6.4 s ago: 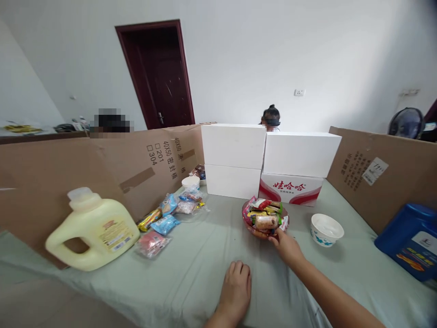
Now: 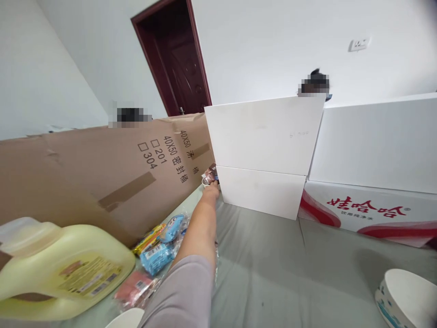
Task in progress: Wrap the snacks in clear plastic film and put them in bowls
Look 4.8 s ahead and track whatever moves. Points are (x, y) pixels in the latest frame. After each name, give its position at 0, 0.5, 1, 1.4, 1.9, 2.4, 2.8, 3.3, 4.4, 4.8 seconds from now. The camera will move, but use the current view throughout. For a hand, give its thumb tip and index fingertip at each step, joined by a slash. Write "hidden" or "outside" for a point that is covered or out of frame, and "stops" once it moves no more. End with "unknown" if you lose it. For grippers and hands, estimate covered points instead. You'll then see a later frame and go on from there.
white square bowl: hidden hidden (193, 202) (258, 278) (292, 319) (237, 256) (239, 254) (268, 244) (337, 273) (360, 283)
bunch of film-wrapped colorful snacks: hidden hidden (190, 183) (255, 239) (280, 270) (206, 259) (204, 256) (223, 268) (222, 254) (224, 249)
dark blue snack packets: hidden hidden (199, 187) (263, 247) (283, 288) (228, 276) (234, 280) (243, 286) hidden hidden

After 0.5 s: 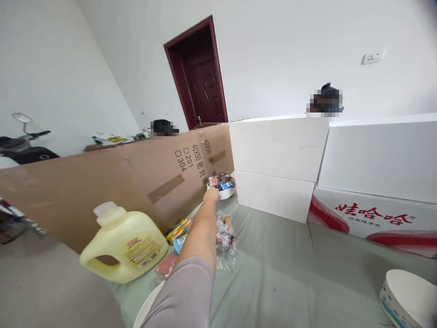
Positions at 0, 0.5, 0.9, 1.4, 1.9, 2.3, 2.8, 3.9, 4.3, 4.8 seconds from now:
white square bowl: hidden (218, 199) (273, 259) (300, 294) (254, 245) (255, 243) (280, 238) (341, 267) (362, 278) (362, 278)
bunch of film-wrapped colorful snacks: hidden (215, 184) (270, 229) (290, 257) (229, 245) (227, 243) (243, 254) (240, 245) (241, 242) (243, 241)
dark blue snack packets: hidden (221, 188) (275, 241) (292, 278) (245, 263) (250, 267) (257, 272) hidden hidden hidden

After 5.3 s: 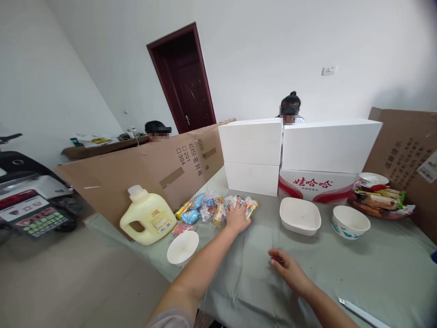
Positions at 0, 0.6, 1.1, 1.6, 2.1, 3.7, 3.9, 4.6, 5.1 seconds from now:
bunch of film-wrapped colorful snacks: (234, 209) (229, 210) (232, 211) (220, 233) (220, 215) (225, 212) stops
dark blue snack packets: hidden (237, 227) (241, 232) (237, 234) (232, 237) (237, 237) (239, 242) (288, 270) (302, 269)
clear plastic film: hidden hidden hidden hidden (232, 238) (236, 237) (238, 240) (286, 266) (302, 267)
left hand: (249, 221)/(246, 204) (230, 215)/(227, 204) (236, 221)/(231, 209) unknown
right hand: (270, 260)/(269, 254) (238, 211)/(237, 212) (234, 215)/(241, 203) (227, 240)/(225, 220) (223, 218)/(222, 201) (233, 229)/(240, 218) (239, 237)/(241, 232) (300, 270)/(289, 260) (370, 320)/(360, 308)

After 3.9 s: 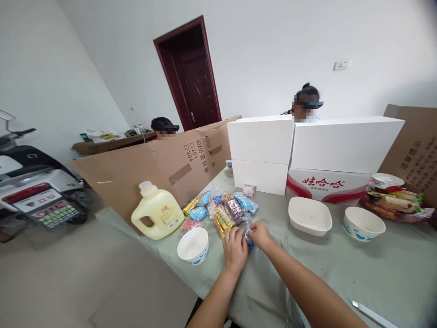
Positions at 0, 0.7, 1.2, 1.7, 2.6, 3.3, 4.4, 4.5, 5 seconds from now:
dark blue snack packets: (249, 240) (299, 271) (314, 270) (310, 266) (306, 270) (309, 213) stops
clear plastic film: (248, 238) (299, 267) (315, 268) (312, 269) (305, 265) (309, 280) (307, 282) (309, 287) (305, 286)
white utility knife: (374, 315) (374, 315) (376, 321) (324, 281) (417, 327) stops
left hand: (243, 238)/(246, 231) (300, 283)/(306, 271) (310, 275)/(319, 275) (309, 282)/(315, 277) (287, 282)/(294, 284) (301, 318)/(296, 313) (299, 299)/(302, 283) (300, 314)/(304, 281) (298, 261)/(298, 243)
right hand: (247, 235)/(250, 230) (314, 271)/(302, 260) (387, 325)/(375, 311) (331, 282)/(321, 276) (325, 286)/(314, 275) (334, 292)/(327, 280) (305, 275)/(298, 255) (307, 304)/(301, 268) (307, 265)/(314, 245)

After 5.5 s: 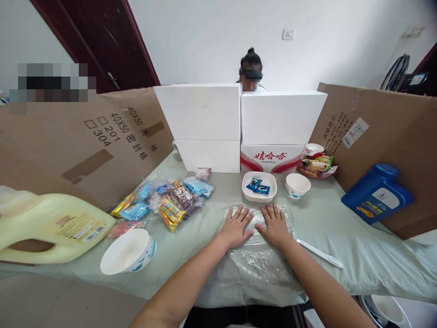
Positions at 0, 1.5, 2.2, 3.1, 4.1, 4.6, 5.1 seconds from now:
clear plastic film: (256, 251) (252, 245) (251, 243) (249, 244) (256, 241) (255, 242) (257, 237)
left hand: (254, 232)/(254, 215) (220, 230)/(222, 224) (222, 230)/(228, 226) (254, 260)/(254, 230) (217, 249)/(222, 250) (226, 228)/(226, 230) (240, 236)/(244, 238)
right hand: (257, 225)/(263, 209) (282, 237)/(281, 230) (282, 236)/(283, 227) (255, 250)/(255, 229) (287, 264)/(281, 261) (285, 238)/(283, 240) (272, 241)/(270, 230)

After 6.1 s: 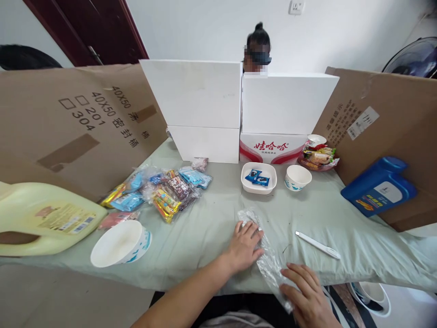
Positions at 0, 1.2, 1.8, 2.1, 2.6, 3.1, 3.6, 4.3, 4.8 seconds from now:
clear plastic film: (267, 260) (257, 234) (257, 242) (258, 234) (261, 232) (260, 231) (258, 225) (255, 229) (257, 259)
left hand: (264, 250)/(265, 234) (259, 252)/(257, 252) (262, 263)/(258, 251) (254, 260)/(256, 254) (260, 250)/(256, 228) (253, 226)/(253, 220) (255, 230)/(258, 230) (249, 230)/(253, 221) (242, 231)/(247, 223)
right hand: (295, 294)/(281, 290) (259, 217)/(260, 211) (253, 233)/(247, 218) (261, 244)/(257, 228) (268, 236)/(265, 238) (264, 222)/(262, 221) (263, 217)/(263, 219) (253, 244)/(254, 222) (266, 261)/(257, 252)

